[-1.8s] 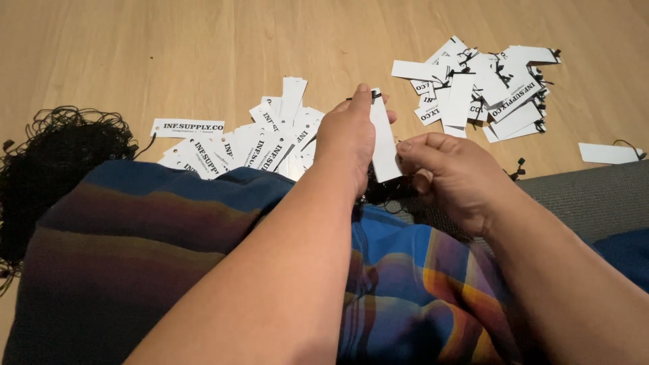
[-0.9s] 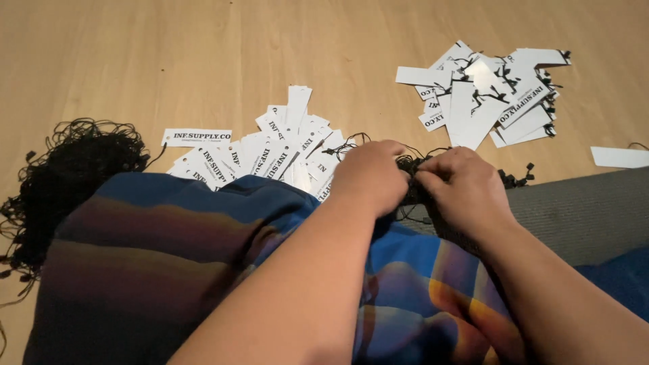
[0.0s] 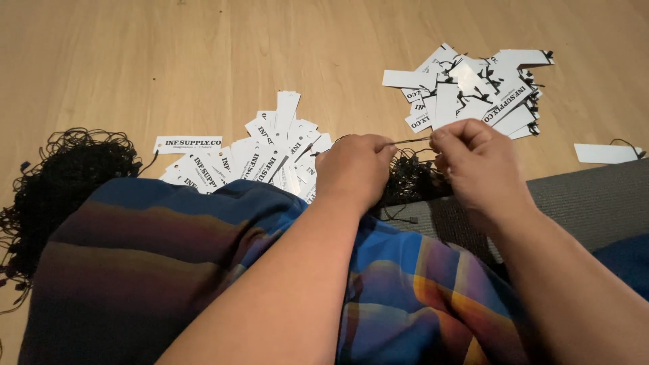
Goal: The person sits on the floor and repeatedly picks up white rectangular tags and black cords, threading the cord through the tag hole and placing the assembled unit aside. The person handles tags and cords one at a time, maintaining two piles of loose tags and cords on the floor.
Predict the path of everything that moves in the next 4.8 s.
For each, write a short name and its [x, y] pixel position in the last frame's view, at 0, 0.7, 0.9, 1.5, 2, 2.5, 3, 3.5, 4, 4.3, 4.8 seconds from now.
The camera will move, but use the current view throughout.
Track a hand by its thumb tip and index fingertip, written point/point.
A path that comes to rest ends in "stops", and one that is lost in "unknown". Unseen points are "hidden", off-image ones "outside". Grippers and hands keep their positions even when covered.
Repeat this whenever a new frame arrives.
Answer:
white printed tag: hidden hidden hidden hidden hidden hidden hidden hidden [399, 163] [403, 164] [418, 178]
black cord with plastic clasp: [411, 141] [401, 146] [385, 148] [360, 154] [380, 150] [415, 145] [427, 141] [423, 140] [427, 133] [432, 136] hidden
left hand: [384, 149]/[391, 145] [374, 153]/[381, 161] [386, 163]/[390, 169] [340, 148]/[340, 166] [371, 161]/[373, 165] [304, 142]/[300, 139] [280, 155]/[277, 147] [281, 133]/[283, 135] [411, 141]/[413, 132] [408, 139]/[409, 132] [414, 151]/[417, 148]
right hand: [436, 138]/[433, 142] [425, 141]/[424, 143] [400, 149]/[384, 133] [452, 147]/[444, 129] [389, 157]/[382, 158] [422, 148]/[421, 148] [436, 142]/[437, 145] [433, 139]/[434, 142] [429, 128]/[427, 134] [437, 131]/[435, 133] [438, 138]/[434, 140]

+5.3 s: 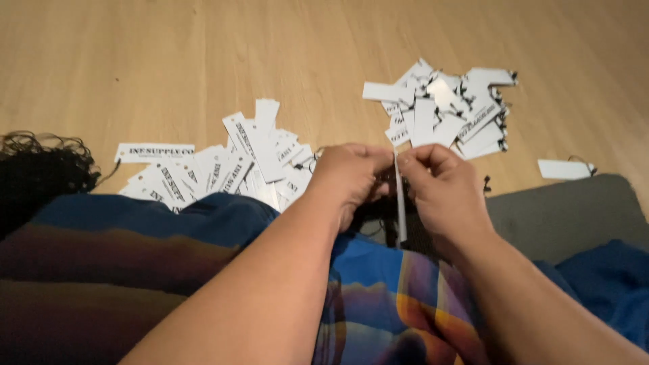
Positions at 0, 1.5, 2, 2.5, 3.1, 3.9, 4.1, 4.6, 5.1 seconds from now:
white printed tag: [400, 195] [382, 174] [381, 172] [379, 158] [374, 171] [369, 188] [376, 179] [377, 175] [366, 194]
black cord with plastic clasp: hidden [400, 142] [401, 139] [397, 145] hidden hidden [391, 145] [393, 142] [389, 152]
left hand: [396, 159]/[392, 159] [398, 147]/[393, 146] [379, 158]/[378, 137] [395, 137]/[394, 147] [401, 137]/[402, 153] [381, 148]/[393, 137] [385, 145]/[393, 130] [385, 130]/[389, 123] [390, 150]/[387, 139]
right hand: [392, 159]/[390, 163] [398, 166]/[395, 170] [409, 150]/[411, 148] [401, 142]/[402, 144] [380, 157]/[386, 163] [387, 160]/[390, 160] [392, 155]/[393, 153] [398, 143]/[399, 148] [386, 158]/[387, 161]

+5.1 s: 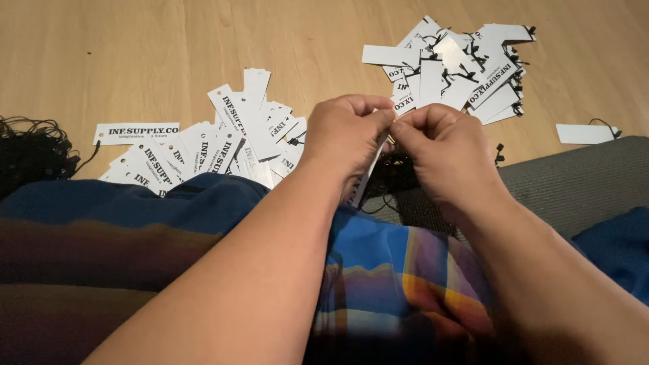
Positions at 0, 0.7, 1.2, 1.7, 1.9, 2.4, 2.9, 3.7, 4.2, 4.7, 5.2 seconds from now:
white printed tag: [369, 167] [369, 187] [370, 162] [359, 173] [350, 188] [367, 165] [366, 173] [365, 183] [377, 181] [380, 136] [387, 142]
black cord with plastic clasp: [393, 120] hidden hidden hidden hidden [378, 119] [376, 130] [374, 143] [390, 138] [394, 134] hidden
left hand: [395, 117]/[390, 106] [402, 114]/[400, 133] [391, 119]/[388, 112] [363, 107]/[363, 124] [369, 112]/[368, 118] [387, 106]/[388, 119] [416, 111]/[399, 141] [377, 139]/[365, 143] [393, 133]/[389, 142] [383, 144]/[391, 151] [395, 140]/[395, 147]
right hand: [391, 126]/[391, 130] [385, 129]/[385, 135] [391, 129]/[388, 133] [360, 121]/[353, 127] [353, 130]/[348, 132] [381, 127]/[377, 127] [395, 140]/[385, 137] [390, 153]/[384, 154] [394, 152]/[394, 154] [391, 142]/[391, 149] [396, 137]/[403, 146]

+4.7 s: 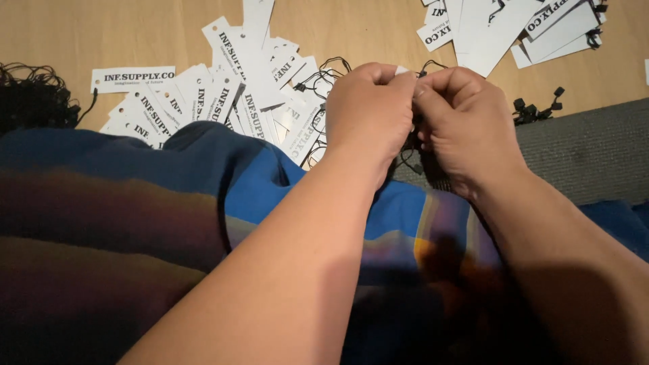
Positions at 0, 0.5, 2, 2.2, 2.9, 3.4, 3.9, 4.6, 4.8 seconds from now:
white printed tag: [404, 77] [411, 86] outside stops
black cord with plastic clasp: [421, 75] hidden outside stops
black cord with plastic clasp: hidden hidden [415, 96] [421, 85] [434, 87] [408, 88] [412, 118] stops
left hand: [403, 86]/[412, 95] [418, 82]/[418, 90] [400, 125]/[411, 102] [408, 100]/[410, 82] [420, 96]/[428, 94] [393, 94]/[414, 97] [295, 116]/[284, 90] [306, 114]/[289, 104] [311, 93]/[269, 92]
right hand: [414, 84]/[414, 93] [420, 78]/[429, 89] [420, 112]/[421, 102] [432, 91]/[423, 80] [459, 79]/[465, 38] [419, 95]/[414, 99] [418, 121]/[416, 119] stops

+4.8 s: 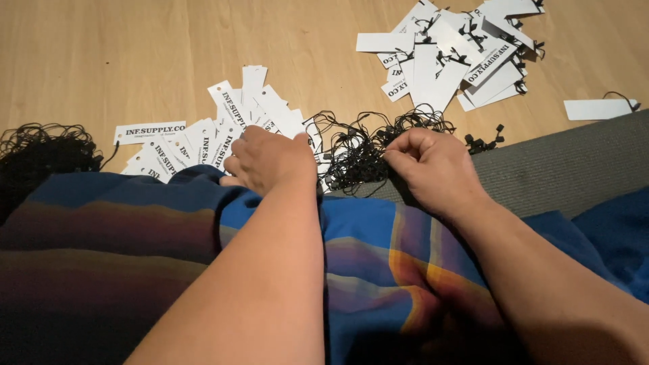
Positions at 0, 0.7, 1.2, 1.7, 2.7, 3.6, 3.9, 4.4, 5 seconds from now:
white printed tag: hidden hidden hidden [337, 116] [381, 120] [369, 133] [354, 119] [361, 133] [371, 151]
black cord with plastic clasp: [383, 154] [383, 154] [381, 156] [399, 132] hidden hidden [370, 115] [377, 121] [385, 127]
left hand: [300, 138]/[264, 138] [290, 154]/[274, 141] [307, 155]/[288, 143] [349, 126]/[333, 106] [405, 127]/[387, 102] [373, 146]/[364, 125] [364, 132]/[347, 125] [395, 110]/[384, 120] [379, 122]/[384, 139]
right hand: [390, 158]/[386, 156] [390, 155]/[388, 154] [390, 156]/[386, 155] [405, 129]/[402, 125] [394, 121]/[395, 124] [455, 76]/[459, 89] [384, 125]/[379, 121] [386, 119]/[389, 124] [383, 132]/[389, 143]

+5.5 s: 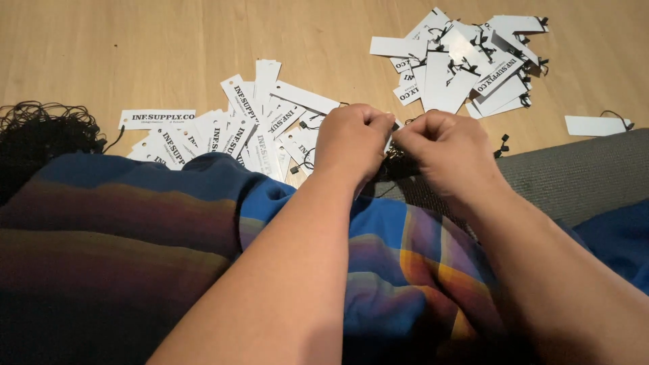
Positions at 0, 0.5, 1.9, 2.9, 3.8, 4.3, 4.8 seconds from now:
white printed tag: [386, 145] [382, 153] [377, 158] [370, 182] [382, 174] [386, 148] [374, 177]
black cord with plastic clasp: [396, 125] [397, 120] [398, 126] hidden hidden [400, 108] hidden
left hand: [387, 120]/[391, 135] [388, 115]/[393, 121] [388, 118]/[397, 122] [409, 111]/[415, 132] [398, 104]/[414, 128] [389, 92]/[401, 107] [398, 92]/[410, 114]
right hand: [400, 138]/[398, 144] [403, 126]/[407, 133] [409, 132]/[407, 135] [395, 124]/[393, 126] [396, 115]/[397, 120] [406, 116]/[405, 115] [377, 119]/[380, 121]

